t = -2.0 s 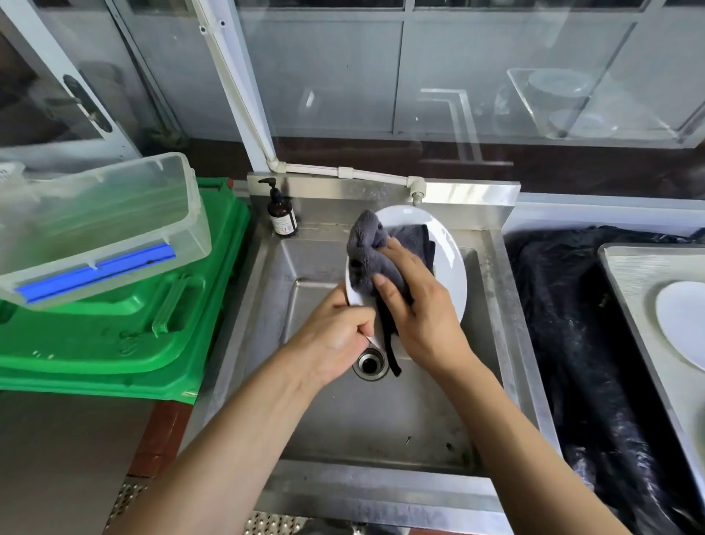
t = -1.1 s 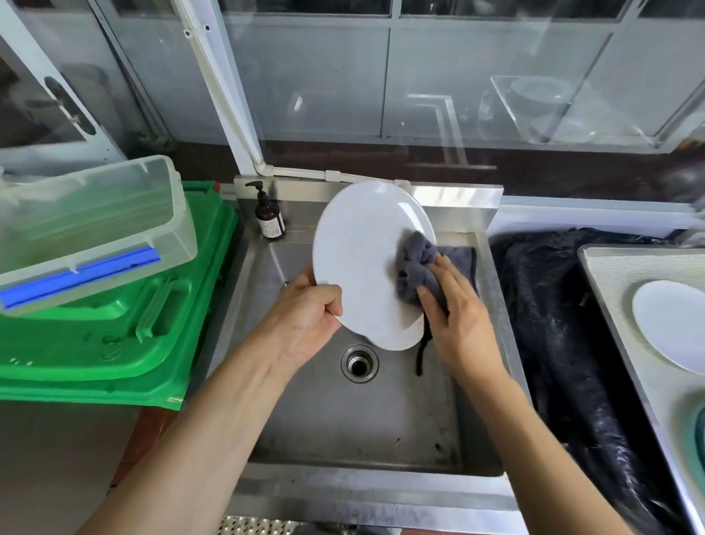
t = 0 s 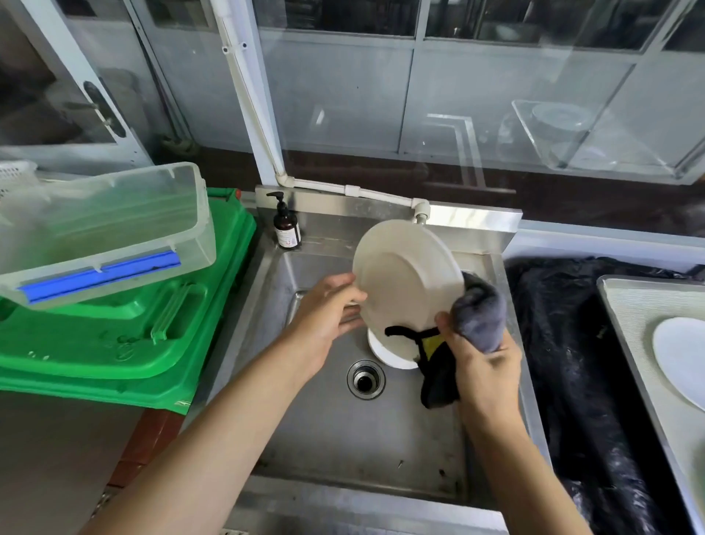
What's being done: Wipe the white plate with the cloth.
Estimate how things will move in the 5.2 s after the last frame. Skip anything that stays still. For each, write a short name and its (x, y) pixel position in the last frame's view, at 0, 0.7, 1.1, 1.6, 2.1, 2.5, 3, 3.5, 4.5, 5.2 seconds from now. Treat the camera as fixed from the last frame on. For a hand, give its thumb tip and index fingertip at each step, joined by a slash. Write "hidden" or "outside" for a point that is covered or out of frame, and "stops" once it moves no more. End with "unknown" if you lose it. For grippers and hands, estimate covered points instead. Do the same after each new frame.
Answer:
white plate: (409, 289) (406, 288) (407, 311) (401, 315) (402, 316) (396, 301) (384, 265) (406, 282) (410, 296) (400, 265)
dark grey cloth: (463, 331) (473, 348) (478, 288) (409, 266) (418, 261) (419, 281) (407, 325) (448, 269) (432, 233) (397, 323)
left hand: (363, 296)/(361, 280) (354, 319)/(366, 280) (362, 337)/(378, 308) (364, 339)/(371, 316) (367, 336)/(383, 318) (361, 323)/(386, 298) (344, 294)/(351, 260) (364, 314)/(382, 285) (371, 324)/(385, 303) (363, 296)/(369, 281)
right hand: (439, 321)/(452, 309) (459, 310)/(459, 302) (459, 293)/(462, 262) (406, 293)/(391, 254) (397, 281)/(400, 242) (407, 297)/(405, 266) (396, 359)/(394, 325) (425, 286)/(428, 258) (433, 239)/(427, 231) (383, 343)/(380, 307)

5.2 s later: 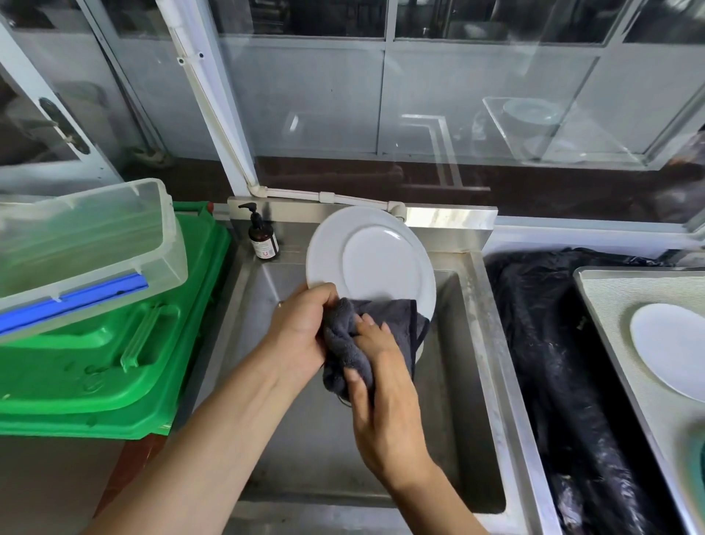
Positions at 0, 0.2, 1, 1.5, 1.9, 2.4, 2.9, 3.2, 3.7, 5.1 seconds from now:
white plate: (371, 276) (365, 272) (368, 289) (384, 302) (372, 275) (406, 314) (453, 346) (490, 347) (483, 364) (680, 374)
dark grey cloth: (368, 340) (378, 340) (380, 300) (447, 293) (412, 361) (511, 409) (514, 436) (519, 455) stops
left hand: (336, 310)/(340, 295) (325, 311)/(337, 281) (326, 322)/(344, 293) (346, 333)/(362, 300) (351, 308)/(360, 280) (386, 340)/(400, 307) (443, 375)/(452, 363) (459, 377)/(502, 366) (429, 392)/(463, 346) (646, 354)/(649, 338)
right hand: (357, 360)/(352, 322) (370, 368)/(365, 330) (364, 316)/(363, 286) (458, 270)/(451, 276) (429, 343)/(421, 341) (503, 404)/(513, 394) (509, 440)/(519, 413) (593, 347)/(552, 351) (565, 402)/(553, 391) outside

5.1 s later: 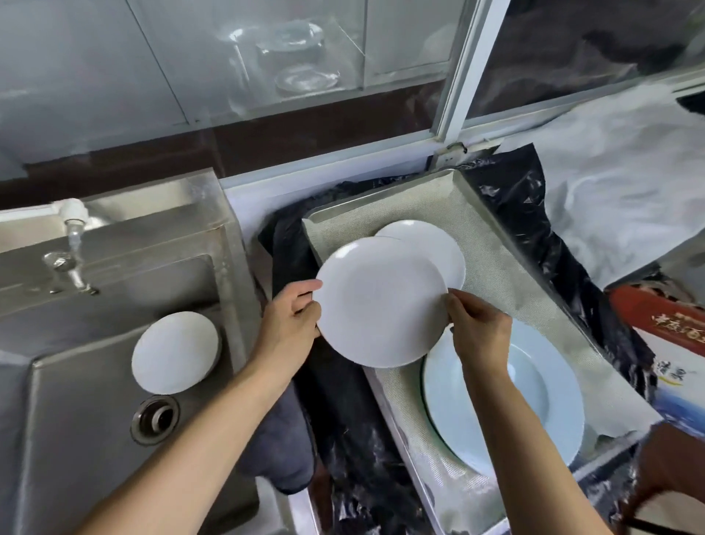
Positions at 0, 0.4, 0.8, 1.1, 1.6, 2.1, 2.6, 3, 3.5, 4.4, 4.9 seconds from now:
white plate: (381, 301) (408, 274) (413, 270) (416, 269) (415, 264) stops
white plate: (176, 352) (176, 352) (176, 352) (176, 352) (176, 352) (176, 352) (176, 352) (176, 352) (176, 352) (179, 358) (137, 406)
left hand: (317, 305)/(323, 283) (363, 276)/(369, 258) (390, 273)/(384, 256) (396, 282)/(389, 261) (373, 285)/(375, 259) (276, 318)/(288, 287) (99, 390)/(114, 358) (21, 434)/(36, 402) (95, 408)/(102, 383) (131, 386)/(131, 367) (79, 450)/(72, 426)
right hand: (451, 299)/(442, 291) (469, 268)/(462, 263) (469, 262)/(460, 265) (471, 261)/(461, 258) (448, 271)/(444, 253) (361, 281)/(349, 265) (215, 338)/(206, 321) (131, 388)/(123, 374) (183, 368)/(184, 354) (214, 356)/(216, 343) (172, 386)/(174, 373)

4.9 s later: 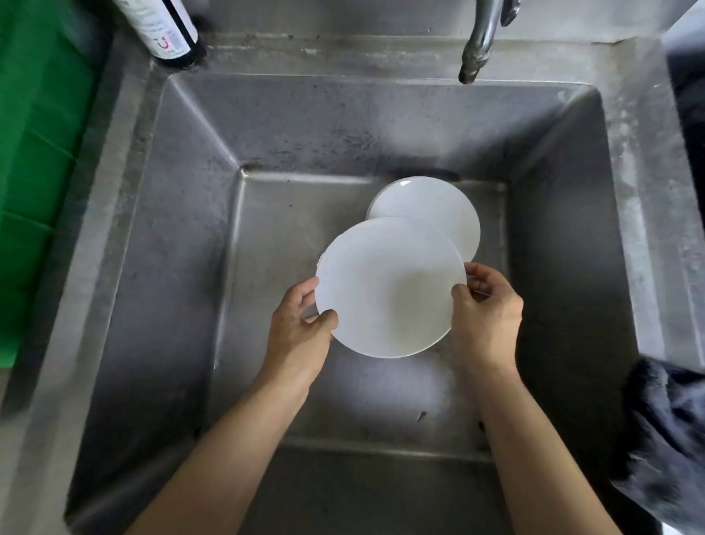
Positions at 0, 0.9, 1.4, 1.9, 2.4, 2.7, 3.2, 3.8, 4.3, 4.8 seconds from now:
white plate: (391, 288) (371, 358) (377, 339) (411, 323) (439, 308) (472, 334) (460, 290) hidden hidden hidden
dark grey cloth: (665, 447) (665, 447) (665, 447) (665, 447) (697, 452) (659, 420) outside (354, 90) outside (382, 332)
left hand: (332, 319)/(321, 280) (255, 375)/(264, 357) (284, 435)/(309, 366) (317, 482)/(348, 361) outside/(374, 354) outside/(381, 425) outside/(260, 489) unknown
right hand: (464, 286)/(463, 266) (471, 372)/(474, 354) (495, 397)/(499, 357) (563, 410)/(575, 358) (681, 453)/outside (660, 485)/outside outside unknown

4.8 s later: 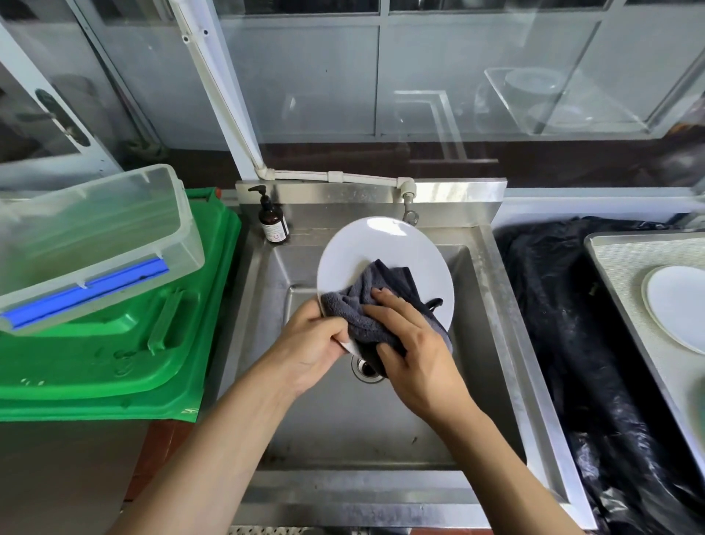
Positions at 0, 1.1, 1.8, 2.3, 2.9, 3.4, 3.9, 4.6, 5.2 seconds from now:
white plate: (386, 287) (403, 306) (402, 291) (399, 287) (373, 266) (377, 268) (404, 291) (377, 268) (397, 264)
dark grey cloth: (381, 312) (397, 257) (374, 261) (396, 262) (376, 294) (394, 312) (426, 241) (397, 303) (447, 294)
left hand: (344, 342)/(357, 310) (363, 346)/(371, 326) (363, 338)/(371, 315) (357, 331)/(364, 308) (337, 318)/(346, 291) (337, 316)/(347, 288) (365, 333)/(379, 307) (332, 311)/(347, 287) (362, 267)/(368, 259)
right hand: (384, 341)/(364, 307) (386, 293)/(378, 251) (384, 293)/(371, 254) (387, 279)/(395, 243) (375, 315)/(367, 282) (384, 329)/(385, 298) (409, 251)/(419, 219) (375, 335)/(383, 294) (424, 297)/(431, 293)

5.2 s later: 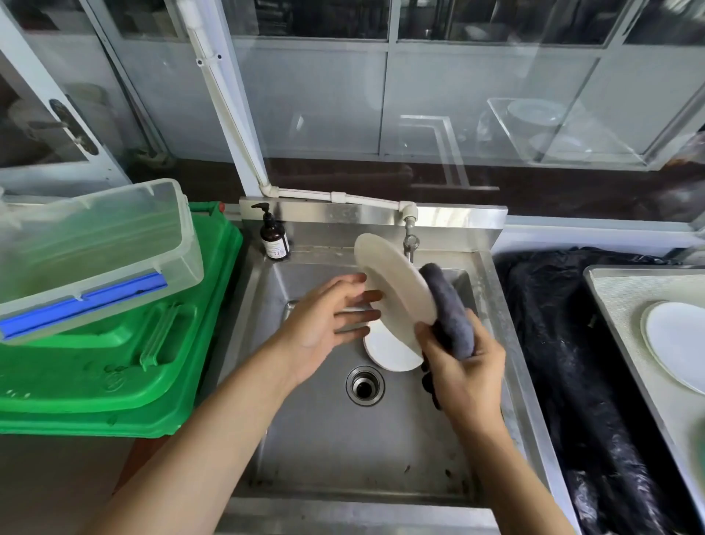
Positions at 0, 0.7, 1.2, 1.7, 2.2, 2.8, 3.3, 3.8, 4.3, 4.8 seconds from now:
white plate: (397, 293) (400, 304) (399, 325) (384, 337) (388, 335) (372, 289) (378, 304) (371, 308) (367, 295) (383, 305)
dark grey cloth: (446, 325) (459, 380) (473, 313) (399, 275) (388, 291) (377, 343) (442, 315) (389, 307) (400, 300) (372, 255)
left hand: (361, 294)/(368, 286) (347, 330)/(360, 294) (355, 346)/(371, 314) (359, 352)/(365, 338) (356, 350)/(379, 323) (342, 313)/(350, 290) (342, 333)/(356, 301) (342, 330)/(352, 314) (329, 324)/(343, 303) (344, 328)/(363, 302)
right hand: (422, 329)/(429, 325) (452, 328)/(448, 315) (468, 320)/(462, 301) (398, 308)/(392, 266) (382, 326)/(373, 283) (365, 376)/(360, 333) (439, 317)/(442, 284) (380, 331)/(378, 289) (388, 325)/(390, 285) (366, 289)/(353, 251)

